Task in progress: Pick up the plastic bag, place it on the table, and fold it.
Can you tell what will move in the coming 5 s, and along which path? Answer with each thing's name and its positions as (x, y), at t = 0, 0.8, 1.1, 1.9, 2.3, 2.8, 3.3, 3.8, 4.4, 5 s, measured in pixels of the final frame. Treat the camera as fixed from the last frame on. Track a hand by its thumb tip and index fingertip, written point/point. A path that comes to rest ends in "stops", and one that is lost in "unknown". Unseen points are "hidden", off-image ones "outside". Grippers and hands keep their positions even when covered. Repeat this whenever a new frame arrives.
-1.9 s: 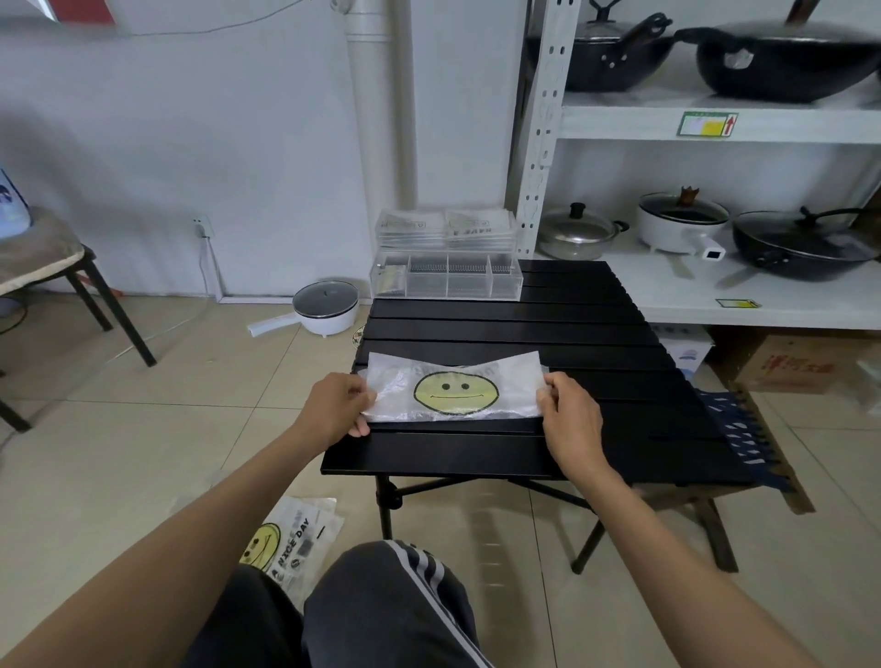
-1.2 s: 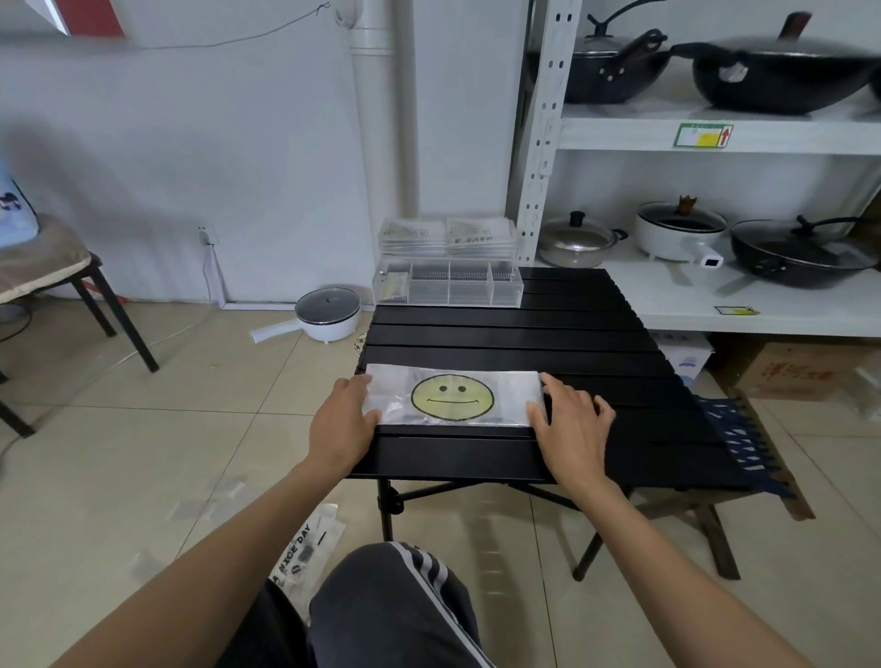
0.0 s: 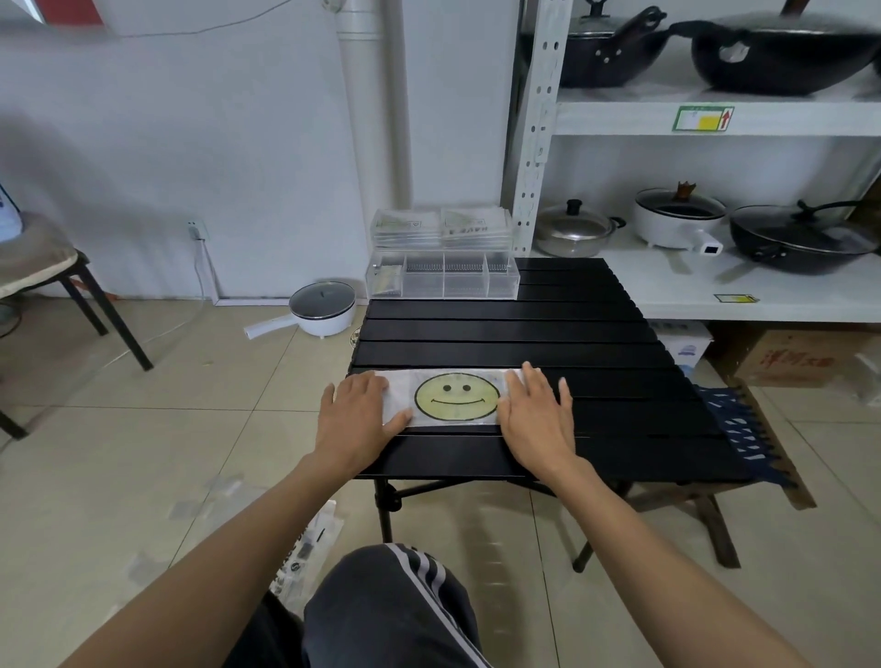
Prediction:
white plastic bag with yellow smiley: (456, 397) (458, 394) (460, 391) (455, 393) (454, 395) (454, 393) (461, 394) (458, 392) (452, 373) (445, 374)
left hand: (407, 408)/(384, 383) (430, 420)/(453, 387) (437, 404)/(450, 387) (385, 384)/(381, 384) (383, 386)/(371, 364) (379, 383)/(370, 361) (430, 390)/(409, 374) (436, 393)/(426, 367) (461, 379)/(465, 377) (438, 404)/(439, 374)
right hand: (508, 391)/(510, 363) (507, 395)/(510, 363) (468, 426)/(467, 395) (525, 384)/(530, 380) (525, 383)/(537, 371) (526, 385)/(539, 365) (524, 399)/(522, 387) (483, 406)/(471, 389) (505, 401)/(495, 380) (472, 427)/(464, 409)

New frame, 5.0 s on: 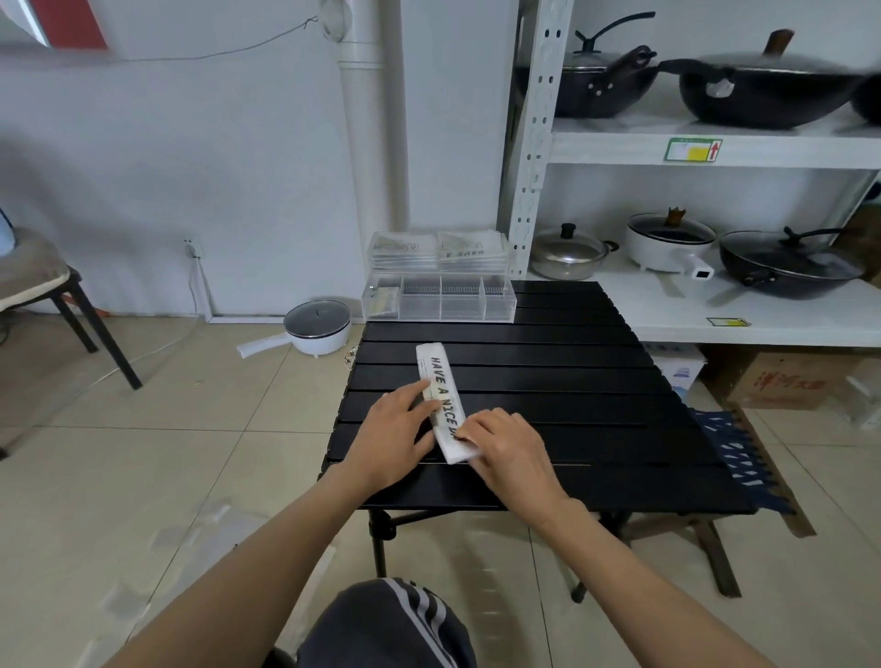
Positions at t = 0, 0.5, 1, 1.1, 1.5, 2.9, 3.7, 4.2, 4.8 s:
white plastic bag with yellow smiley: (443, 399) (451, 401) (448, 400) (449, 399) (447, 397) (458, 392) (462, 388) stops
left hand: (436, 430)/(437, 399) (435, 439)/(438, 437) (444, 431)/(428, 443) (445, 429)/(430, 441) (439, 424)/(431, 387) (463, 418)/(453, 399) (447, 387)/(441, 371) (443, 390)/(445, 386) (442, 401)/(459, 374)
right hand: (471, 454)/(462, 436) (444, 443)/(449, 433) (459, 424)/(457, 422) (461, 423)/(458, 413) (464, 415)/(463, 399) (466, 408)/(457, 402) (469, 391)/(481, 364) (480, 399)/(475, 373) (477, 391)/(477, 371)

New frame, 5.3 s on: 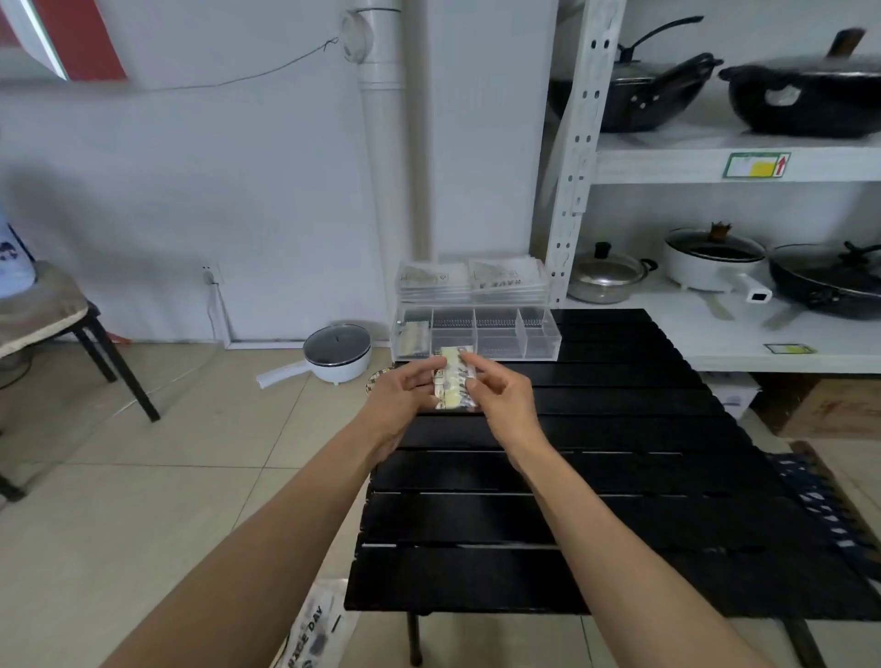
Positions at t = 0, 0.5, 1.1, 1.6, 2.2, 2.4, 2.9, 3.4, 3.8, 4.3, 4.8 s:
white plastic bag with yellow smiley: (454, 379) (433, 312) (451, 341) (448, 349) (454, 339) stops
white plastic bag with yellow smiley: (306, 631) (306, 631) (306, 631) (306, 631) (306, 631) (306, 631) (306, 631) (179, 636) (163, 626) (144, 583) (137, 499)
left hand: (433, 412)/(448, 370) (417, 326)/(427, 293) (410, 328)/(420, 307) (358, 354)/(376, 339) (220, 535)/(227, 521) (191, 590)/(193, 591) (181, 658)/outside outside (154, 656)/(153, 651) (175, 605)/(171, 606) (136, 472)/(129, 474)
right hand: (469, 383)/(465, 350) (451, 311)/(444, 291) (468, 324)/(457, 327) (447, 316)/(442, 319) (254, 492)/(255, 501) (244, 543)/(244, 550) (262, 585)/(265, 586) (264, 576)/(267, 563) (266, 561)/(266, 558) (262, 528)/(263, 524) (266, 451)/(263, 458)

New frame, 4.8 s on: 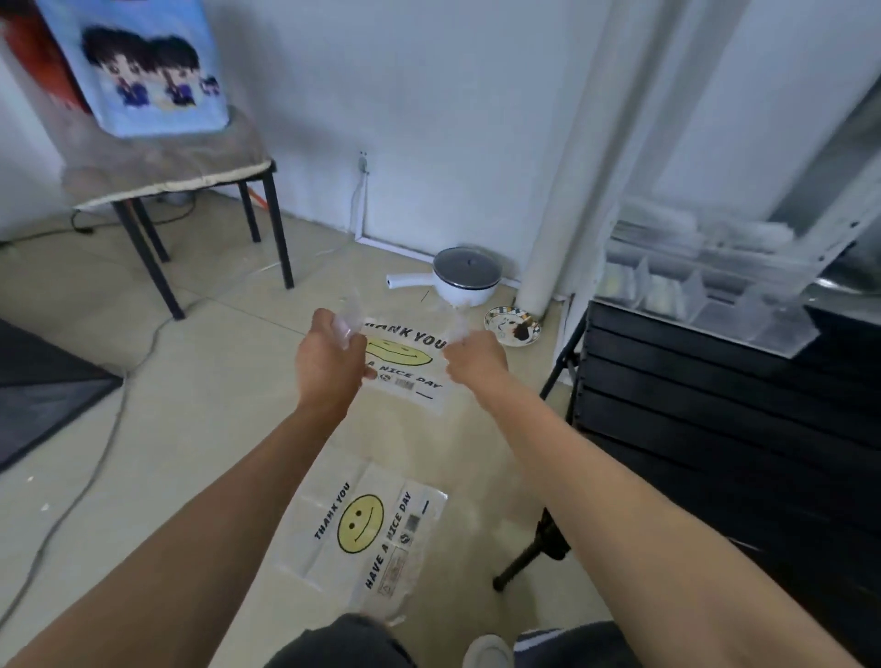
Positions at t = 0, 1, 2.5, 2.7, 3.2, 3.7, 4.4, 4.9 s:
white plastic bag with yellow smiley: (401, 355) (760, 419) (696, 424) (707, 405) (728, 417) (715, 424) (714, 454) (728, 461)
left hand: (352, 329)/(345, 328) (722, 467)/(728, 432) (665, 470)/(651, 455) (684, 473)/(674, 422) (677, 514)/(670, 461) (637, 486)/(643, 470) (653, 596)/(674, 520) (628, 565)/(659, 492)
right hand: (451, 350)/(448, 356) (861, 498)/outside (813, 522)/(797, 501) (817, 501)/(794, 471) (835, 550)/(792, 495) (816, 524)/(817, 527) (864, 628)/(869, 597) outside

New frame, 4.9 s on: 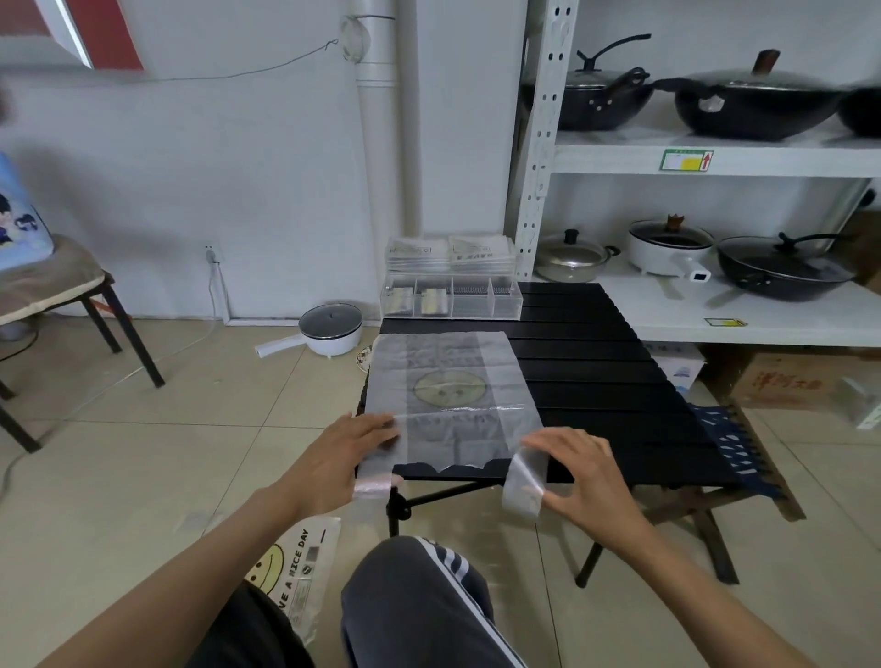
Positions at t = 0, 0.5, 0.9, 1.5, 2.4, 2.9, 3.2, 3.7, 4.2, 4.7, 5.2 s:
left hand: (386, 478)/(400, 424) (379, 454)/(396, 426) (372, 402)/(375, 405) (385, 417)/(383, 387) (386, 402)/(390, 378) (389, 399)/(407, 363) (410, 406)/(428, 387) (427, 423)/(446, 414) (429, 412)/(445, 404) (436, 420)/(456, 407) (442, 420)/(444, 416)
right hand: (526, 491)/(521, 440) (524, 478)/(523, 437) (515, 471)/(518, 403) (526, 405)/(522, 401) (527, 391)/(513, 373) (521, 388)/(508, 363) (519, 393)/(503, 365) (468, 427)/(453, 421) (473, 423)/(467, 414) (463, 430)/(462, 420) (468, 425)/(467, 428)

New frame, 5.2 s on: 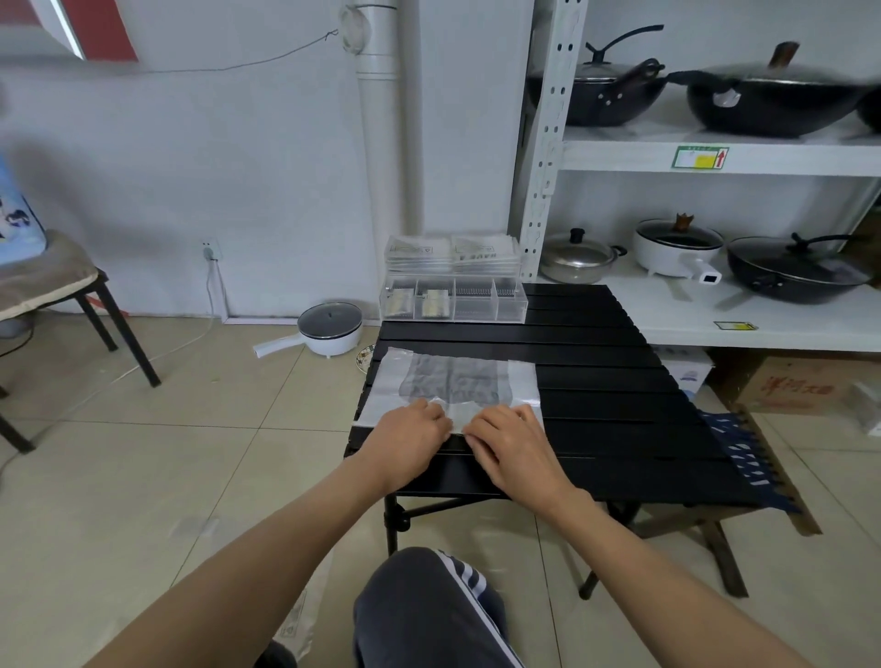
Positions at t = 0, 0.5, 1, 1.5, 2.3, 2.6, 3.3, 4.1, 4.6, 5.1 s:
white plastic bag with yellow smiley: (453, 390) (456, 406) (460, 406) (456, 386) (459, 401) (462, 404) (469, 405) stops
left hand: (442, 431)/(445, 426) (437, 436)/(440, 430) (387, 409)/(378, 409) (367, 390)/(373, 403) (384, 405)/(367, 378) (387, 410)/(380, 404) (390, 396)/(390, 379) (415, 405)/(425, 378) (450, 416)/(434, 387) (461, 426)/(412, 377)
right hand: (470, 437)/(469, 440) (520, 432)/(511, 425) (537, 414)/(535, 422) (541, 397)/(539, 411) (545, 409)/(558, 380) (543, 416)/(541, 387) (544, 420)/(534, 398) (542, 425)/(532, 388) (479, 397)/(475, 368) (500, 405)/(526, 379)

